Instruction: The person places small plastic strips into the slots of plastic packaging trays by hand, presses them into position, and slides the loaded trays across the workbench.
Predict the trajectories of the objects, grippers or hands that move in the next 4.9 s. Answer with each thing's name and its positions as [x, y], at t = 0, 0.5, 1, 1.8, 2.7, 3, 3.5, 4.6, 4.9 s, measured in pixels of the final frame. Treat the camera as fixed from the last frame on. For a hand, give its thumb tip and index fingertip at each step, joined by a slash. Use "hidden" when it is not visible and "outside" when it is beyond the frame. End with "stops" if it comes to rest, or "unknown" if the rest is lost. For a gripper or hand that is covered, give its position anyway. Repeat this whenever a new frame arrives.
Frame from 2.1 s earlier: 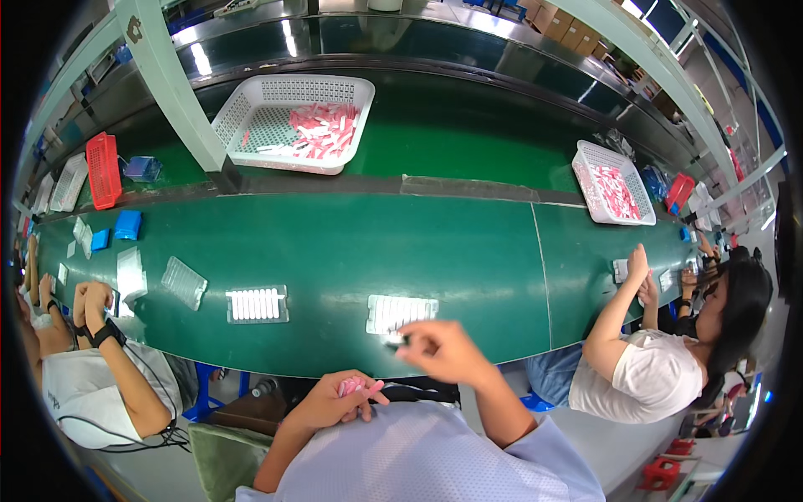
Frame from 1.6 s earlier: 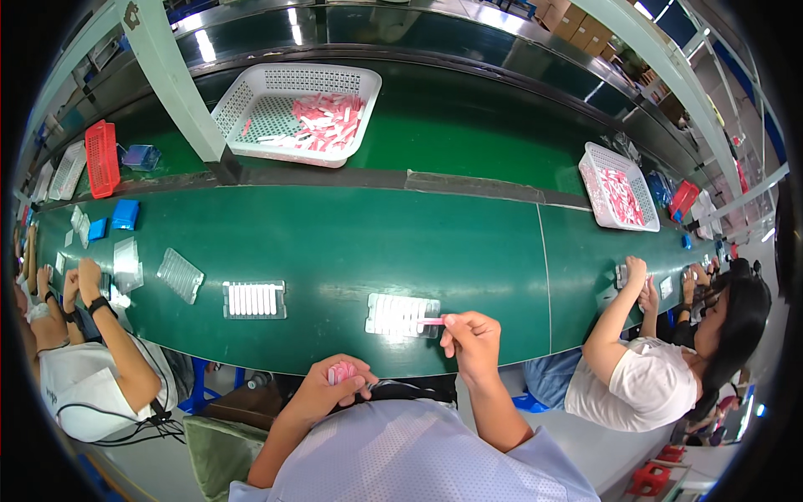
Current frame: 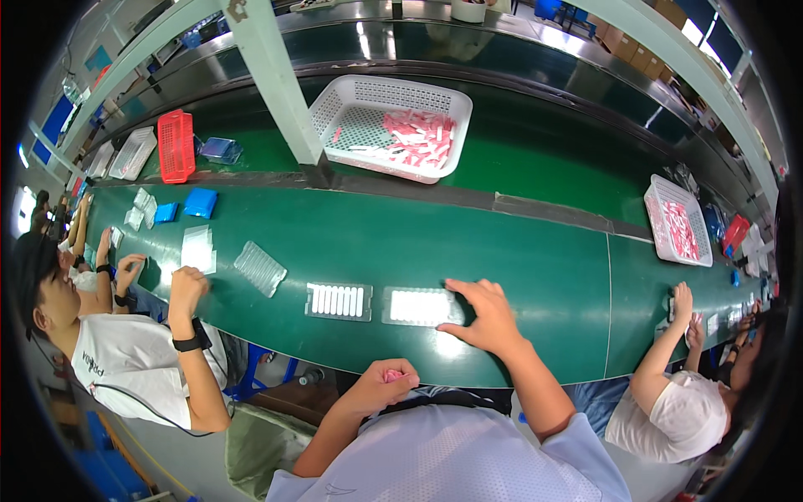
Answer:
clear plastic slotted tray: [420, 306] [360, 299] stops
clear plastic slotted tray: [260, 269] [260, 269] [252, 261] [258, 251] [476, 284] [484, 290] [488, 275] stops
bunch of pink and white strips: [393, 375] [322, 355] [265, 265] [240, 249] [429, 277] [454, 265] [442, 249] [469, 287] [469, 292]
left hand: [417, 379]/[414, 387] [352, 349]/[351, 353] [278, 265]/[261, 262] [268, 255]/[247, 249] [448, 281]/[437, 271] [474, 272]/[474, 263] [454, 246]/[461, 236] [486, 296]/[495, 270] [484, 303]/[495, 274]
right hand: [445, 330]/[452, 285] [387, 320]/[389, 273] [402, 294]/[411, 282] [457, 254]/[463, 281] [470, 300]/[487, 261] [480, 321]/[491, 266] [491, 303]/[500, 258] [502, 291]/[503, 280] [498, 294]/[499, 283]

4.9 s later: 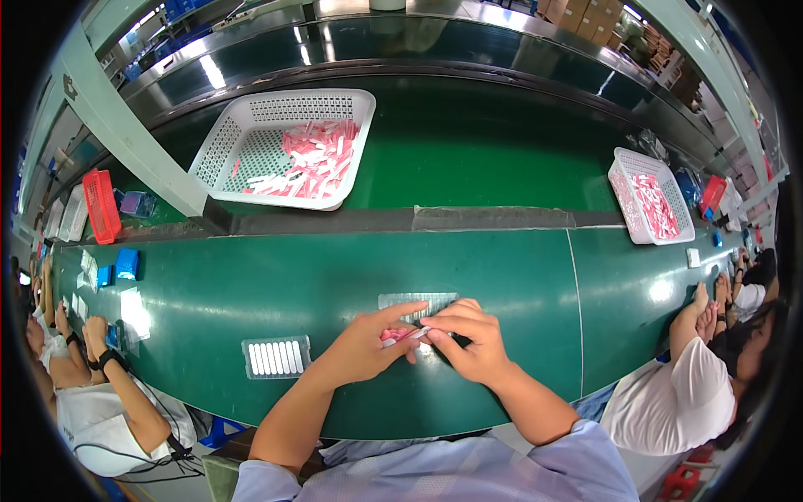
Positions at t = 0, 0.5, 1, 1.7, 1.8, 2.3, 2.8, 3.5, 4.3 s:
bunch of pink and white strips: [397, 335] [394, 326] [391, 319] [397, 334] [396, 343] [341, 372] [346, 364] [344, 363] [347, 374]
pink and white plastic strip: [419, 333] [424, 329] [420, 315] [430, 324] [432, 329] [409, 309] [395, 315] stops
left hand: [416, 345]/[425, 308] [418, 334]/[429, 323] [418, 319]/[426, 314] [420, 326]/[432, 321] [421, 337]/[433, 331] [360, 369]/[377, 356] [362, 360]/[374, 343] [360, 357]/[373, 344] [366, 373]/[375, 353]
right hand: [429, 337]/[428, 324] [439, 328]/[438, 324] [436, 333]/[421, 300] [431, 327]/[434, 319] [430, 333]/[433, 325] [418, 299]/[418, 299] [404, 314]/[390, 283] [411, 341]/[409, 325] [425, 316]/[430, 312]

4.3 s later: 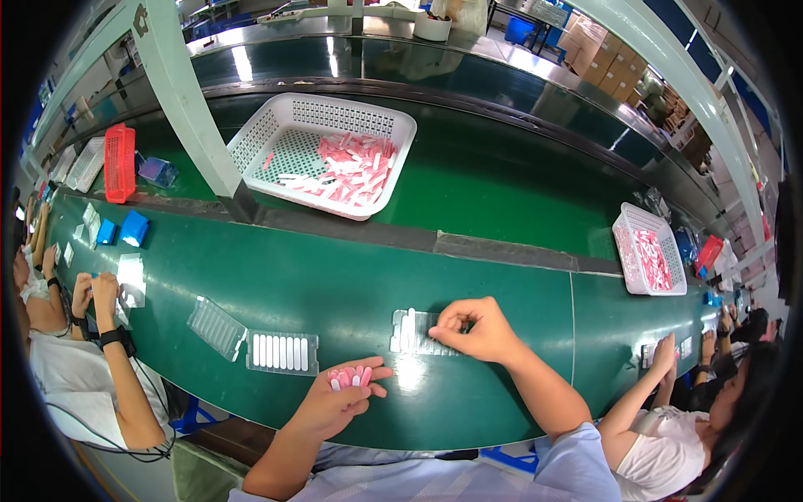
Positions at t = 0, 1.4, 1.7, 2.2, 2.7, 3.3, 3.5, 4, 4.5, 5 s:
bunch of pink and white strips: [350, 378] [360, 387] [355, 384] [357, 385] [351, 375] [356, 381] [356, 381] [376, 390] [360, 377] [376, 384]
pink and white plastic strip: [413, 328] [403, 286] [418, 332] stops
pink and white plastic strip: hidden hidden hidden hidden hidden hidden hidden [400, 381] [433, 328] [436, 330]
left hand: [369, 379]/[379, 362] [381, 385]/[393, 377] [375, 383]/[387, 375] [378, 384]/[389, 374] [372, 376]/[382, 366] [376, 380]/[386, 371] [375, 382]/[385, 372] [399, 395]/[412, 382] [381, 386]/[390, 363] [403, 392]/[412, 372]
right hand: [436, 332]/[440, 329] [416, 293]/[421, 288] [429, 333]/[435, 331] [414, 351]/[421, 336] [421, 386]/[430, 380] [432, 340]/[435, 334] [428, 341]/[430, 335] [408, 383]/[404, 374] [434, 330]/[431, 312] [418, 375]/[415, 370]

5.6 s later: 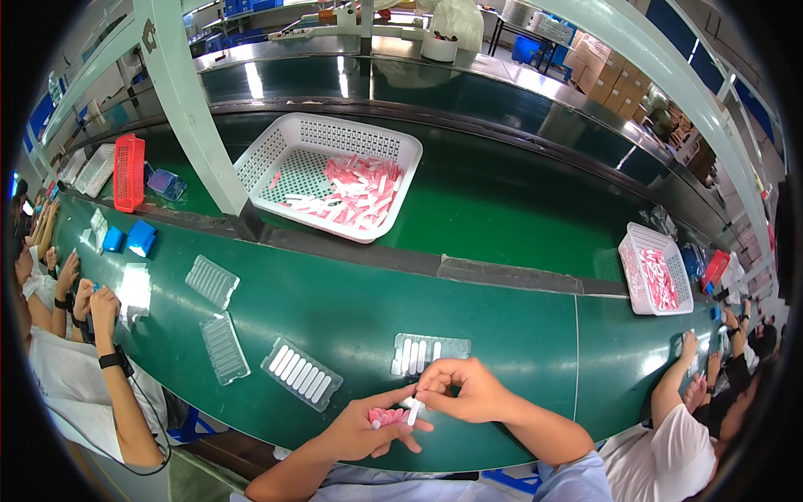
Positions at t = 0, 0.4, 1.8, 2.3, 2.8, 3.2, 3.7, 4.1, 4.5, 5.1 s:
bunch of pink and white strips: [385, 415] [384, 411] [374, 407] [361, 400] [372, 405] [386, 398] [414, 392] [436, 387] [415, 377] [414, 385]
pink and white plastic strip: [414, 412] [411, 408] [417, 371] [429, 353] [428, 356] [428, 356] [427, 350] [429, 352] stops
pink and white plastic strip: hidden hidden [415, 396] [398, 388] [415, 393] [459, 363] [448, 351] stops
left hand: [408, 426]/[416, 383] [408, 422]/[412, 379] [402, 404]/[408, 403] [387, 396]/[389, 397] [403, 403]/[405, 401] [403, 394]/[404, 386] [424, 381]/[434, 367] [437, 391]/[437, 360] [435, 386]/[452, 379] [439, 396]/[450, 388]
right hand: [422, 397]/[424, 395] [415, 414]/[409, 410] [437, 371]/[433, 366] [430, 383]/[435, 366] [430, 390]/[424, 388] [467, 355]/[466, 353] [451, 355]/[451, 340] [454, 352]/[452, 344] [457, 373]/[457, 367] [442, 379]/[442, 365]

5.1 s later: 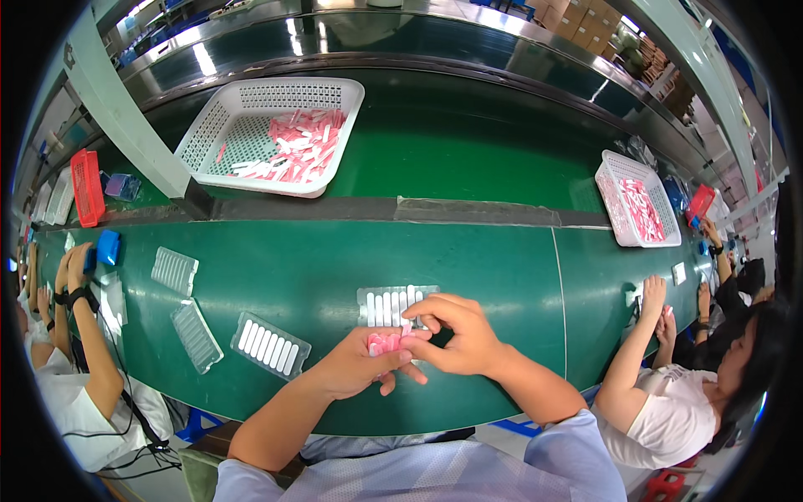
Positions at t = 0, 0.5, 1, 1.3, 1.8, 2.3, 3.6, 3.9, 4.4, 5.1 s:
clear plastic slotted tray: [270, 346] [270, 346] [270, 346] [270, 346] [270, 346] [270, 346] [270, 346] [260, 310] [186, 275] [176, 274]
clear plastic slotted tray: [398, 307] [398, 307] [400, 308] [400, 310] [399, 309] [401, 311] [362, 319] [336, 307] [237, 272] [230, 269]
clear plastic slotted tray: [197, 335] [197, 335] [197, 335] [197, 335] [197, 335] [197, 335] [197, 335] [197, 335] [197, 335] [352, 361]
clear plastic slotted tray: [174, 271] [174, 271] [174, 271] [174, 271] [174, 271] [174, 271] [173, 273] [175, 299] [216, 333] [293, 332]
bunch of pink and white strips: [385, 343] [365, 322] [340, 311] [338, 320] [360, 331] [353, 330] [175, 274] [178, 315] [237, 351] [256, 335]
pink and white plastic strip: [406, 330] [427, 305] [426, 302] [422, 295] [426, 305] hidden hidden hidden hidden hidden
left hand: [412, 352]/[425, 341] [389, 333]/[403, 324] [369, 310]/[369, 316] [367, 311]/[363, 311] [387, 332]/[378, 308] [387, 327]/[381, 306] [203, 279]/[189, 260] [194, 304]/[177, 291] [253, 337]/[223, 328] [294, 335]/[254, 327]
right hand: [412, 334]/[410, 319] [429, 330]/[433, 318] [436, 322]/[428, 309] [436, 322]/[426, 304] [439, 328]/[428, 310] [426, 333]/[418, 295] [379, 343]/[351, 308] [345, 339]/[313, 316] [235, 300]/[212, 273] [376, 411]/[354, 393]

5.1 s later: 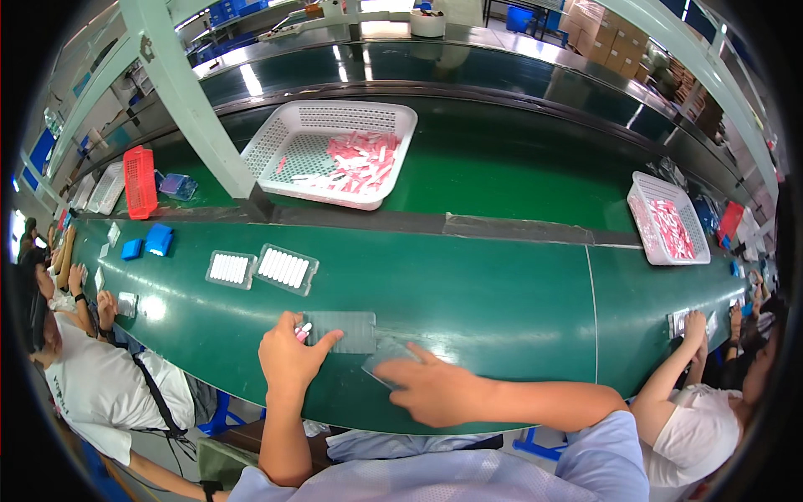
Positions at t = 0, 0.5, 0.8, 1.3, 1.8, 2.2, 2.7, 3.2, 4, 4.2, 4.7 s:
clear plastic slotted tray: [393, 363] [476, 337] [473, 328] [491, 304] [499, 300] stops
clear plastic slotted tray: [339, 331] [408, 347] [407, 329] [425, 299] stops
bunch of pink and white strips: [302, 331] [361, 335] [376, 313] [356, 303] [381, 329] [341, 299] [365, 322] [354, 303] [378, 322] [384, 335] [375, 323]
pink and white plastic strip: hidden hidden hidden hidden [402, 320] [407, 285] [403, 299] stops
pink and white plastic strip: hidden hidden hidden hidden hidden hidden [385, 312] [414, 286] [412, 295] stops
pink and white plastic strip: hidden hidden hidden hidden hidden hidden hidden hidden [430, 307] [413, 342] hidden
left hand: [340, 334]/[302, 324] [392, 349]/[358, 338] [402, 325]/[385, 301] [367, 300]/[385, 294] [396, 326]/[417, 331] [359, 288]/[371, 280] [382, 314]/[403, 316] [361, 294]/[381, 282] [395, 322]/[410, 312] [408, 341]/[419, 342] [397, 321]/[408, 323]
right hand: [411, 411]/[391, 392] [464, 362]/[463, 323] [448, 350]/[447, 310] [467, 325]/[467, 292] [417, 320]/[414, 306] [415, 292]/[419, 290] [397, 315]/[396, 305] [422, 316]/[423, 302] [442, 298]/[443, 300] [423, 324]/[424, 327] [424, 300]/[422, 297]

